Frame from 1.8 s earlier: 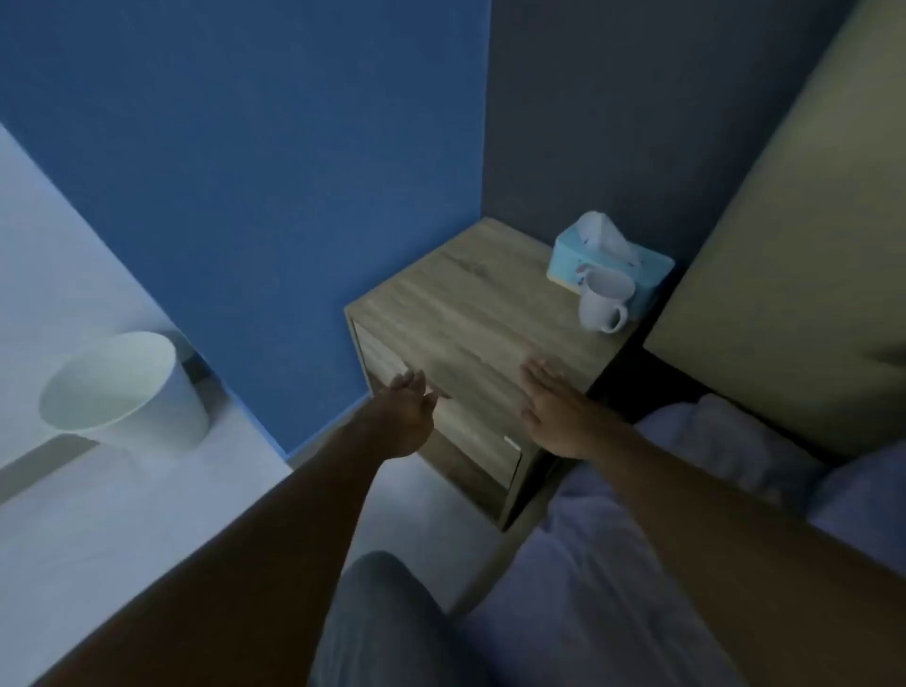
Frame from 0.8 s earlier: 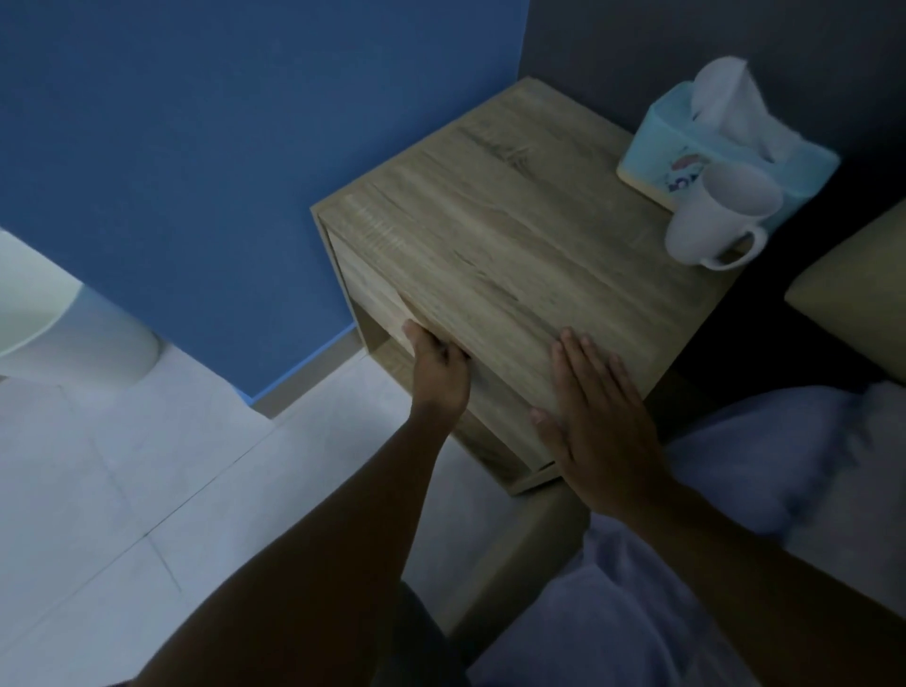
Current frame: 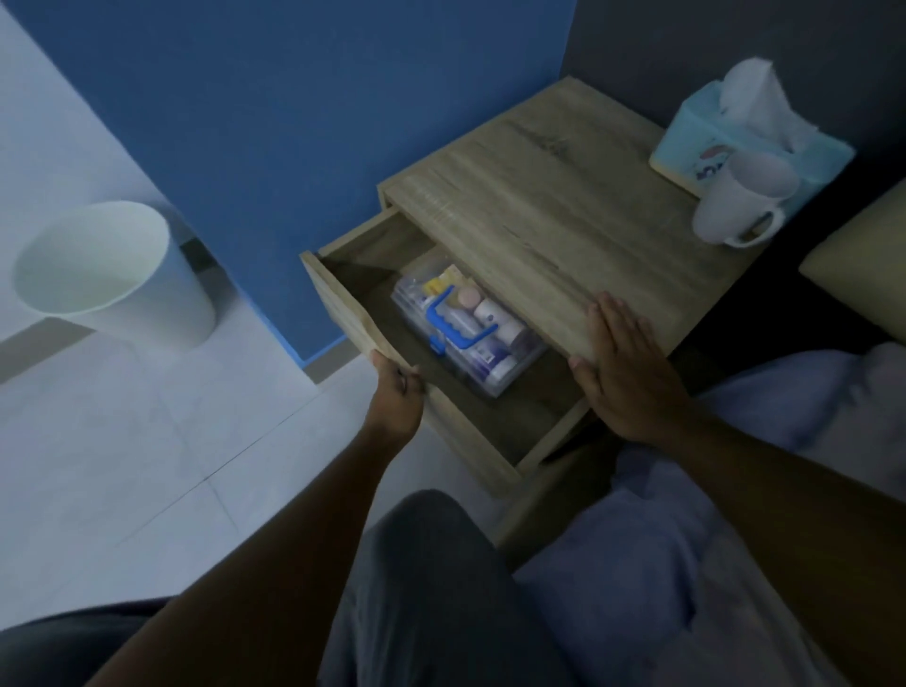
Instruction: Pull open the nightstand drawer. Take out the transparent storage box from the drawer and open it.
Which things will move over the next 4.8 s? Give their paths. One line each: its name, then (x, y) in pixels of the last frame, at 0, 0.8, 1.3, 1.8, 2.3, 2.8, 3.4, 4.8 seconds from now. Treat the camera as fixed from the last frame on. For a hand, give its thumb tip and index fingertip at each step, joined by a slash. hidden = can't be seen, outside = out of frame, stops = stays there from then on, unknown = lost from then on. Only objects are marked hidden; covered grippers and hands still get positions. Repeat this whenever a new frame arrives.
wooden nightstand drawer: (436, 361) (424, 368) (455, 385) stops
transparent storage box with blue handle: (467, 326) (467, 326) (467, 326) (436, 342) (415, 318) (449, 161) (475, 159) (463, 142)
left hand: (417, 364)/(383, 340) (399, 386)/(336, 336) (404, 331)/(389, 280) (399, 313)/(376, 291) (361, 266)/(349, 265) (376, 87)/(356, 99) (421, 106)/(392, 107) (423, 193)/(424, 176)
right hand: (577, 359)/(597, 312) (575, 356)/(597, 306) (466, 375)/(495, 329) (479, 352)/(511, 325) (487, 329)/(504, 303) (522, 171)/(536, 167) (535, 154)/(552, 147) (485, 213)/(537, 127)

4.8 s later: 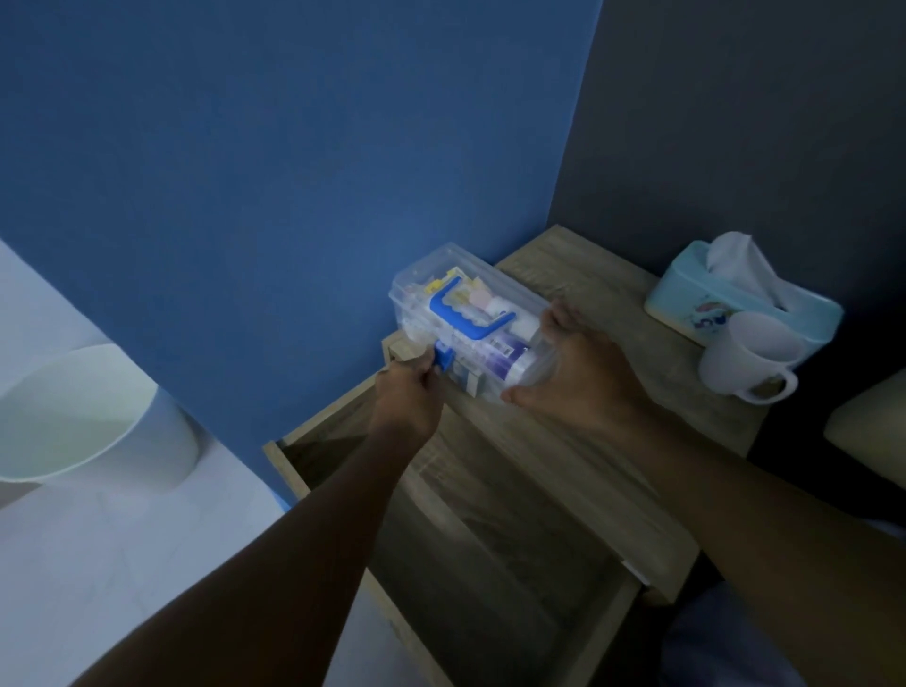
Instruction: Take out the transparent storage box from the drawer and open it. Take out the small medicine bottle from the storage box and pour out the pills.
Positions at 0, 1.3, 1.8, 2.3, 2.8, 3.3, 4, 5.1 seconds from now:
small clear medicine bottle: (481, 299) (481, 299) (473, 303) (482, 288) (586, 274) (645, 336) (657, 367) (616, 393)
pink bottle cap: (481, 296) (481, 296) (473, 301) (482, 283) (589, 266) (647, 327) (680, 360) (706, 404)
left hand: (431, 362)/(431, 341) (474, 345)/(445, 304) (469, 345)/(442, 306) (469, 346)/(443, 307) (512, 292)/(525, 299) (595, 322)/(643, 345) (614, 339)/(645, 363) (606, 397)/(608, 374)
right hand: (499, 390)/(543, 302) (559, 293)/(561, 256) (471, 304)/(465, 289) (478, 302)/(477, 276) (572, 276)/(570, 255) (624, 327)/(624, 329) (640, 374)/(613, 308) (672, 416)/(703, 380)

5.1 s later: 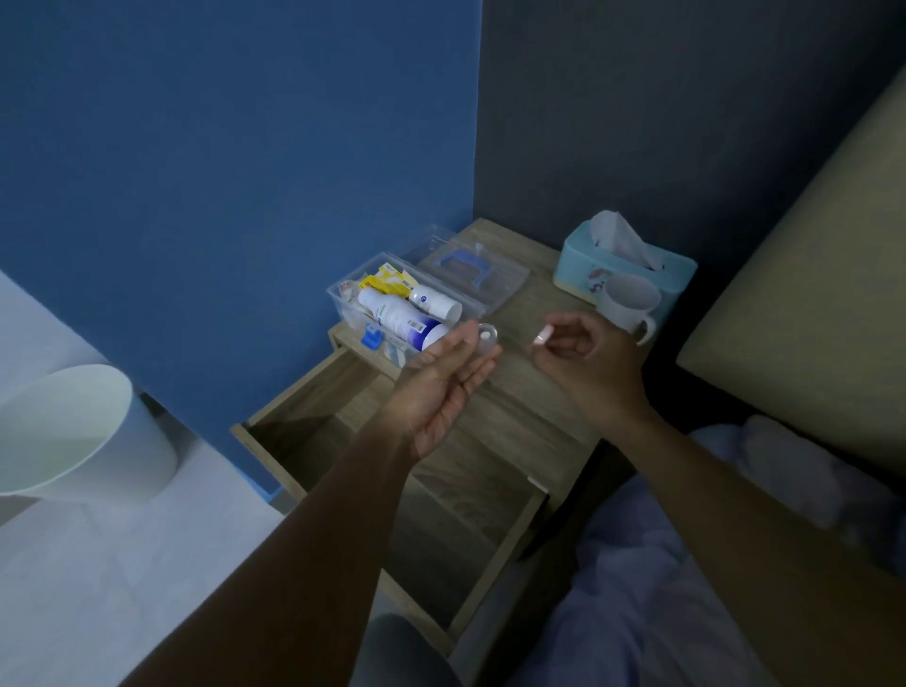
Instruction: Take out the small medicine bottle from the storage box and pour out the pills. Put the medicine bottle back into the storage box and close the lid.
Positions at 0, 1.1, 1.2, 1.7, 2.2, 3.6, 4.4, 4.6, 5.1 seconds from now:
small clear medicine bottle: (484, 337) (520, 384) stops
pink bottle cap: (544, 336) (571, 411) stops
white mug: (626, 306) (626, 306) (626, 306) (626, 306) (622, 296) (567, 339) stops
left hand: (476, 340)/(485, 326) (529, 390)/(516, 363) (532, 391)/(515, 360) (510, 418)/(488, 380) (509, 418)/(490, 380) (510, 419)/(489, 377) (401, 346)/(392, 314) (403, 349)/(379, 314) (404, 354)/(380, 316)
right hand: (528, 350)/(544, 321) (563, 421)/(581, 399) (562, 422)/(580, 399) (575, 403)/(594, 381) (599, 305)/(638, 280) (546, 351)/(581, 310) (483, 293)/(513, 274) (489, 297)/(485, 308) (493, 231)/(492, 232)

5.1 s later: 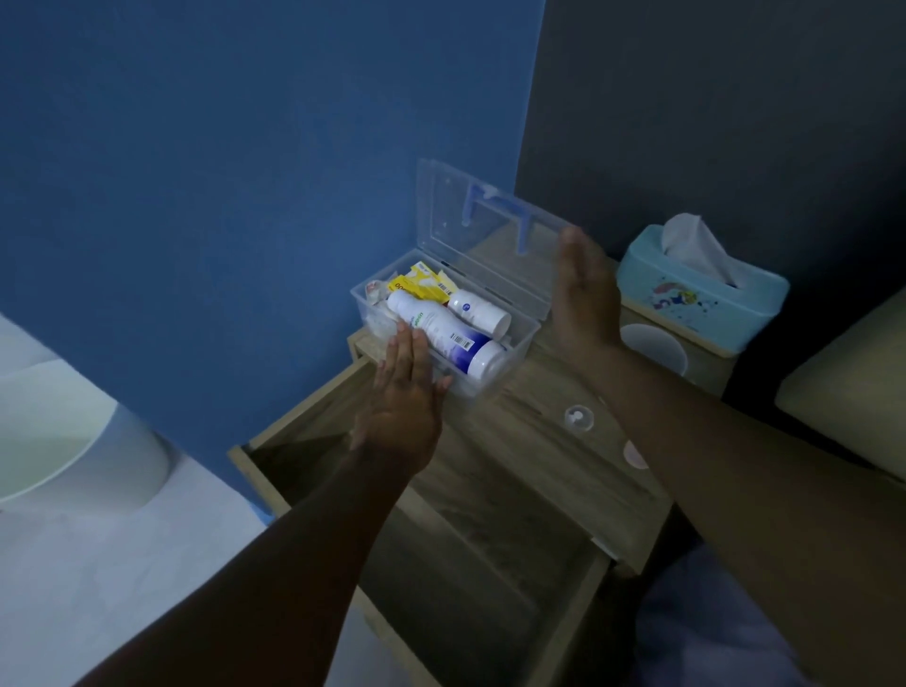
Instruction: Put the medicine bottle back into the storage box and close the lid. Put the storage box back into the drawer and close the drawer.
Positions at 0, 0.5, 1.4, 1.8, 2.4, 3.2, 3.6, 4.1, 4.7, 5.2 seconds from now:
transparent storage box with blue handle: (446, 323) (442, 312) (438, 316) (438, 315) (439, 316) (438, 319) (437, 360) (392, 567) (414, 529) (422, 529)
left hand: (446, 377)/(417, 327) (423, 389)/(408, 344) (400, 357)/(371, 332) (401, 348)/(392, 329) (436, 374)/(408, 324) (393, 282)/(374, 284) (369, 300)/(356, 300) (335, 437)/(326, 437) (371, 475)/(360, 459) (385, 503)/(334, 466)
right hand: (571, 232)/(562, 232) (482, 369)/(476, 330) (474, 373)/(468, 338) (475, 375)/(468, 340) (477, 375)/(467, 341) (502, 319)/(518, 319) (509, 371)/(529, 367) (491, 543)/(513, 519) (490, 532)/(520, 510) (487, 536)/(515, 515)

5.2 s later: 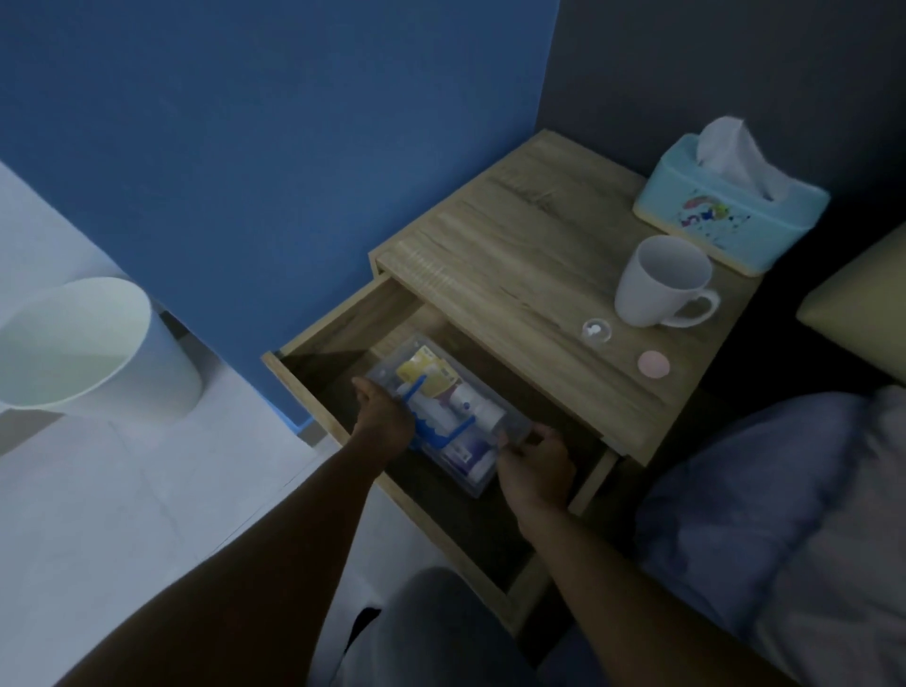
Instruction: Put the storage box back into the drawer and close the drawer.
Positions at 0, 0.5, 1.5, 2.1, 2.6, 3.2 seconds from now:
wooden nightstand drawer: (439, 432) (439, 432) (444, 417) (471, 383) (481, 374) (509, 425)
transparent storage box with blue handle: (447, 412) (459, 438) (459, 438) hidden hidden hidden
left hand: (408, 405)/(359, 373) (408, 445)/(371, 377) (415, 439)/(375, 412) (489, 366)/(438, 348) (494, 363)/(458, 341) (491, 387)/(484, 357)
right hand: (504, 435)/(530, 420) (514, 438)/(514, 421) (607, 443)/(606, 396) (599, 435)/(608, 396) (601, 432)/(606, 396) (629, 434)/(610, 421)

